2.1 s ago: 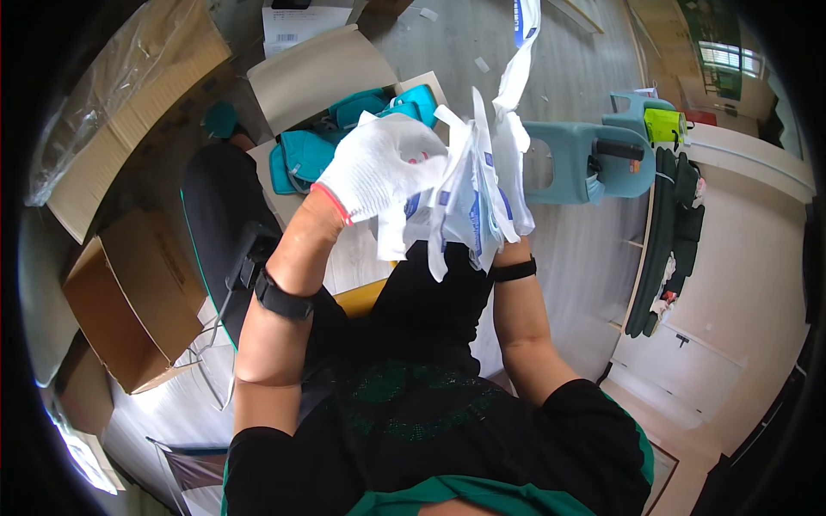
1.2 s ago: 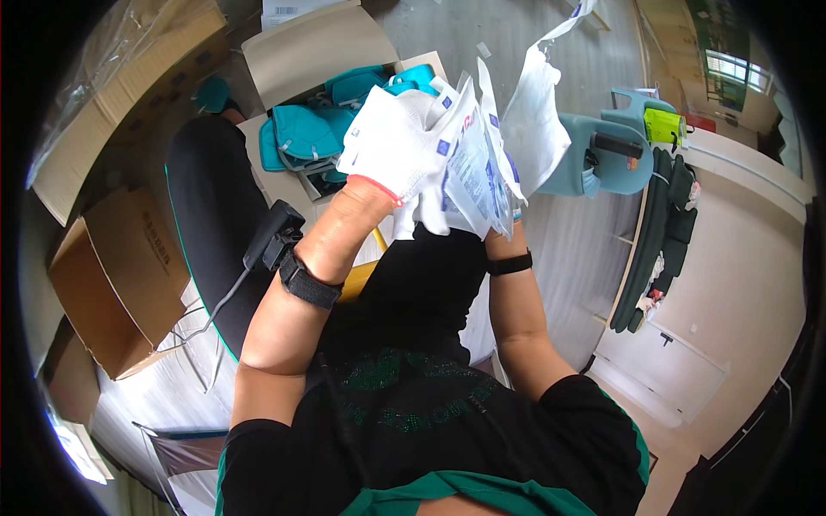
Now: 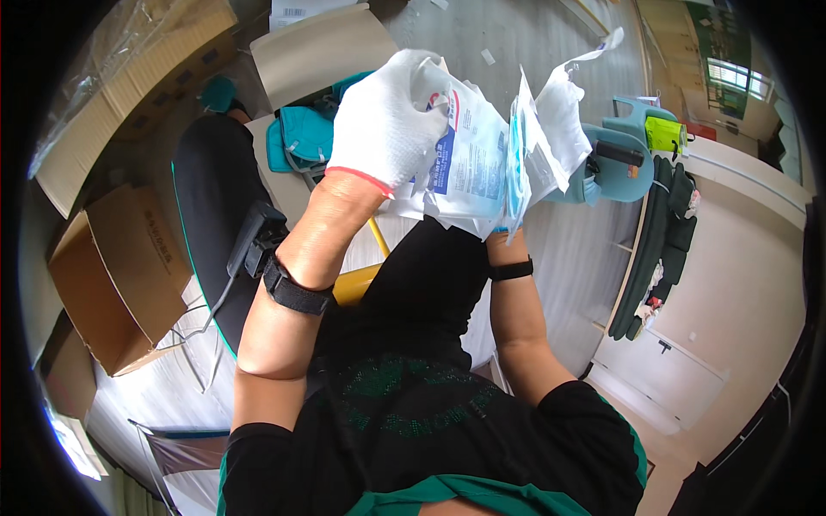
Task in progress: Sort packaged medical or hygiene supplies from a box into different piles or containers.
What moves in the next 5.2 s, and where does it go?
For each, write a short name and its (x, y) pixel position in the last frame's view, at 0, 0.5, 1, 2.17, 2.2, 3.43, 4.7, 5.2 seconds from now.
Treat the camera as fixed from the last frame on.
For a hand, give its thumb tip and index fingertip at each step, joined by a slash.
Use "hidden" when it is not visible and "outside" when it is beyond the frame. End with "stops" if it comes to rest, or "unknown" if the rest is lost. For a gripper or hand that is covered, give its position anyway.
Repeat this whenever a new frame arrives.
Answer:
bundle of torn white mask wrappers: (484, 155) (476, 159) (447, 148) (436, 148) (433, 148) (530, 142) (357, 91) (350, 61)
left hand: (436, 107)/(428, 61) (437, 121)/(448, 104) (437, 134)/(431, 125) (398, 112)/(409, 110) (400, 115)/(405, 111) (502, 222)/(459, 113) (348, 138)/(348, 116) (345, 99)/(347, 82)
right hand: (509, 154)/(488, 135) (499, 143)/(480, 128) (502, 138)/(485, 137) (499, 137)/(489, 136) (497, 137)/(487, 135) (513, 142)/(513, 123) (399, 194)/(406, 162) (471, 178)/(471, 159)

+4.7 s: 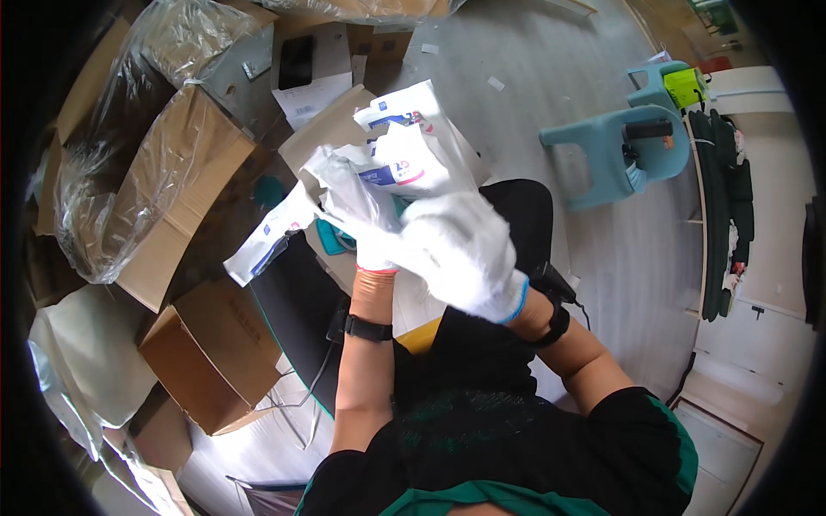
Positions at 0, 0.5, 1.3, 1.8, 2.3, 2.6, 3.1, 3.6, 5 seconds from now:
bundle of torn white mask wrappers: (374, 174) (363, 148) outside hidden hidden hidden hidden hidden outside
single white and blue mask packet: hidden (450, 215) (423, 210) (430, 174) (411, 225) (412, 222) (404, 210) (418, 208) outside
pile of teal face masks: (338, 232) (338, 232) (338, 232) (338, 232) (338, 232) (338, 232) (338, 232) (338, 232) (403, 205)
left hand: (389, 210)/(383, 190) (370, 181)/(369, 164) outside (427, 143)/(421, 140) (424, 164)/(414, 172) (410, 171)/(405, 173) (335, 171)/(350, 187) (339, 187)/(362, 185) (387, 217)/(379, 216)
right hand: (419, 256)/(410, 232) (479, 223)/(472, 207) (440, 182)/(438, 181) (471, 152)/(461, 142) (429, 151)/(433, 144) (417, 147)/(425, 145) (457, 173)/(445, 176) (459, 213)/(453, 208) outside

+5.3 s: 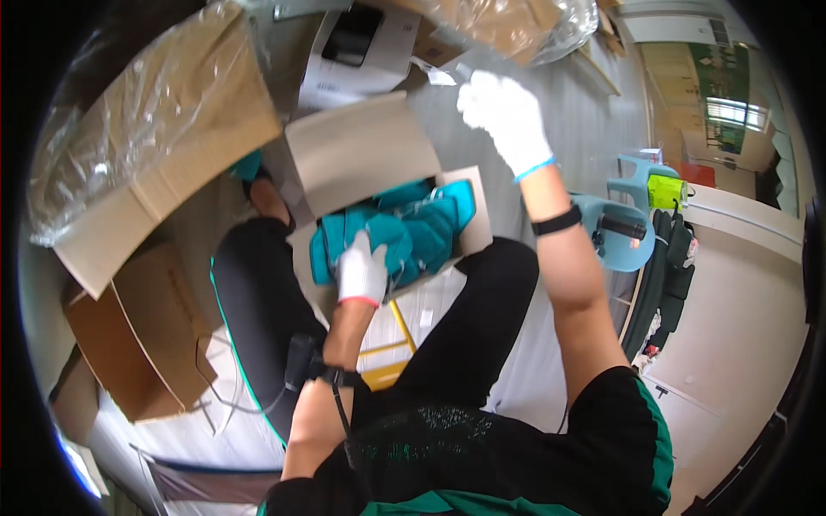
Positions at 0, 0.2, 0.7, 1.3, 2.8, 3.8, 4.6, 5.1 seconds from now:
black-handled scissors: hidden hidden hidden hidden hidden (391, 308) (491, 261) (455, 236)
pile of teal face masks: (394, 235) (393, 238) (399, 225) (400, 218) (424, 219) (416, 213) (416, 218) (409, 221)
left hand: (381, 249)/(367, 243) (374, 255)/(355, 238) (384, 254)/(361, 243) (361, 235)/(331, 237) (368, 225)/(353, 231) (360, 223)/(340, 225) (358, 230)/(340, 227) (360, 234)/(351, 228)
right hand: (482, 92)/(476, 88) (461, 195)/(460, 190) (406, 273)/(427, 219) (406, 260)/(400, 233) (391, 278)/(400, 277) (408, 317)/(414, 308) (482, 280)/(481, 280) (466, 253)/(463, 254)

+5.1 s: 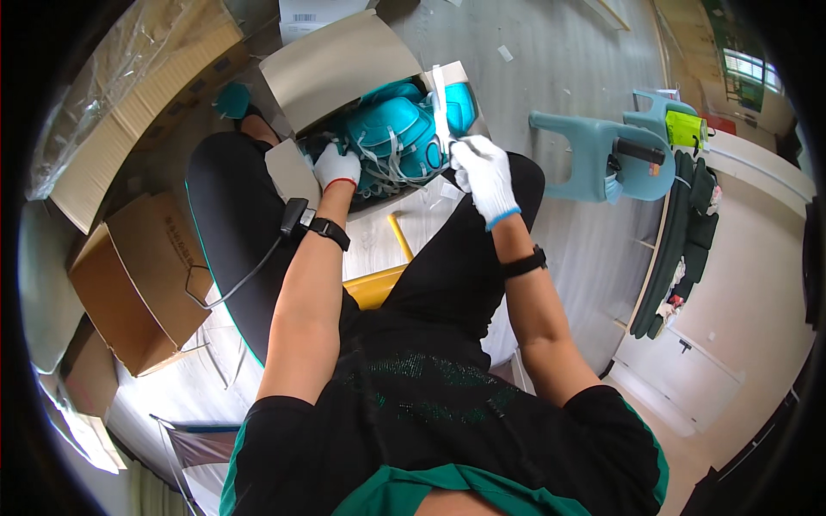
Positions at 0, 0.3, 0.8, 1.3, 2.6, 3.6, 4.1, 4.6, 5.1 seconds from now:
black-handled scissors: (443, 132) (422, 138) (431, 129) (388, 144) (375, 160) (369, 170) (357, 173) (365, 158) (374, 140)
stack of sealed mask packets: hidden hidden hidden hidden hidden (340, 162) (323, 178) (356, 165) (354, 193)
pile of teal face masks: (400, 132) (395, 131) (395, 129) (412, 122) (426, 125) (433, 121) (424, 115) (429, 116) (431, 128)
left hand: (348, 148)/(340, 145) (340, 136)/(337, 146) (330, 135)/(323, 151) (359, 142)/(353, 154) (337, 166)/(322, 152) (343, 135)/(313, 148) (333, 138)/(316, 127) (341, 149)/(335, 158) (333, 179)/(322, 187)
right hand: (457, 148)/(454, 151) (438, 150)/(452, 137) (431, 158)/(440, 137) (401, 156)/(395, 127) (384, 163)/(376, 163) (378, 178)/(371, 169) (369, 177)/(369, 165) (371, 168)/(374, 167) (381, 164)/(382, 143)

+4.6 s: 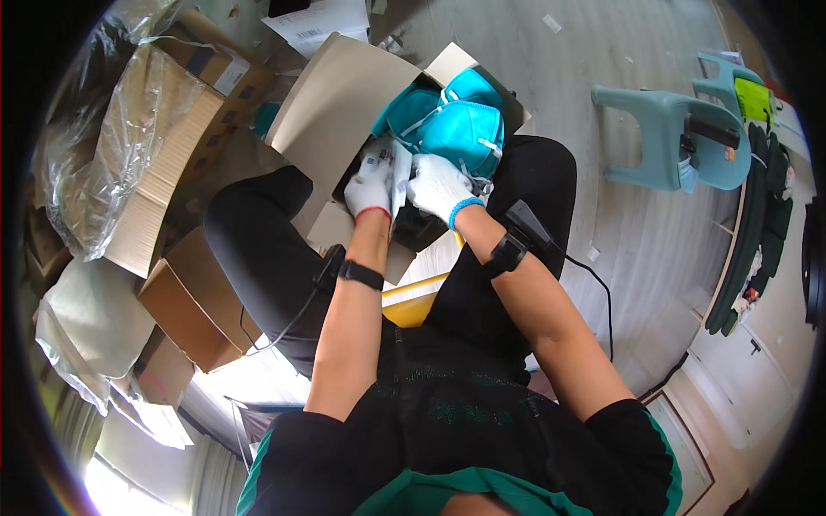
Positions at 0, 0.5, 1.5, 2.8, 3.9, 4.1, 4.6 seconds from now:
black-handled scissors: (395, 174) (398, 156) (539, 212) (614, 231) (437, 236) (439, 232) (437, 253)
stack of sealed mask packets: (398, 174) (374, 227) (442, 300) (495, 295) (399, 194) (396, 198) (400, 207)
pile of teal face masks: (449, 126) (426, 134) stops
left hand: (378, 160)/(375, 169) (351, 216)/(341, 224) (441, 301)/(433, 241) (474, 313)/(467, 288) (379, 208)/(379, 203) (383, 211)/(386, 206) (367, 221)/(379, 219)
right hand: (407, 181)/(413, 176) (405, 187)/(406, 161) (497, 242)/(523, 232) (581, 272)/(609, 229) (437, 266)/(421, 272) (434, 247)/(424, 253) (428, 263)/(427, 268)

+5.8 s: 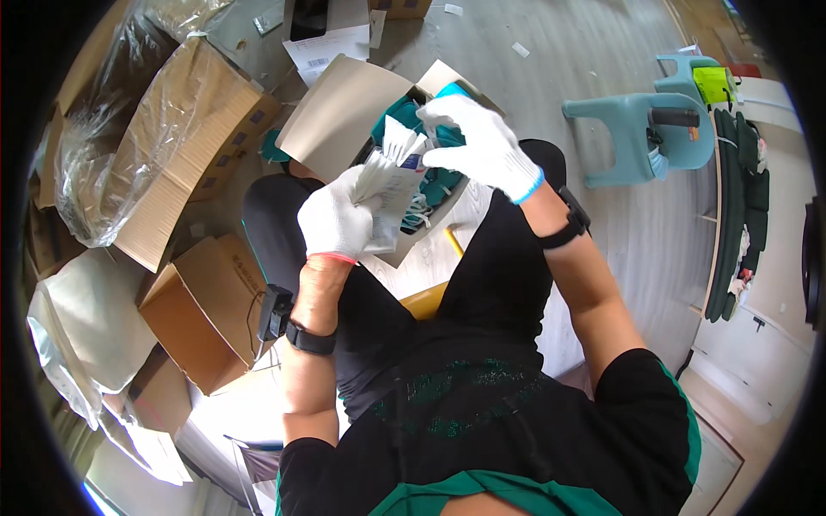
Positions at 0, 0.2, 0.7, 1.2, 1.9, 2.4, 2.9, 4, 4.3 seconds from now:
stack of sealed mask packets: (390, 181) (391, 206) (306, 287) (319, 294) (337, 305) (371, 339) (382, 379) (336, 365) (354, 359)
left hand: (370, 200)/(368, 168) (374, 216)/(374, 184) (282, 270)/(273, 247) (284, 228)/(279, 243) (268, 250)/(280, 268) (364, 294)/(327, 297) (368, 369)/(382, 362) (321, 341)/(304, 325) (322, 299)/(315, 302)
right hand: (435, 153)/(432, 121) (434, 188)/(431, 150) (317, 238)/(315, 228) (313, 251)/(311, 243) (357, 319)/(339, 317) (341, 281)/(343, 282) (362, 337)/(359, 325) (327, 295)/(330, 282) (342, 288)/(330, 292)

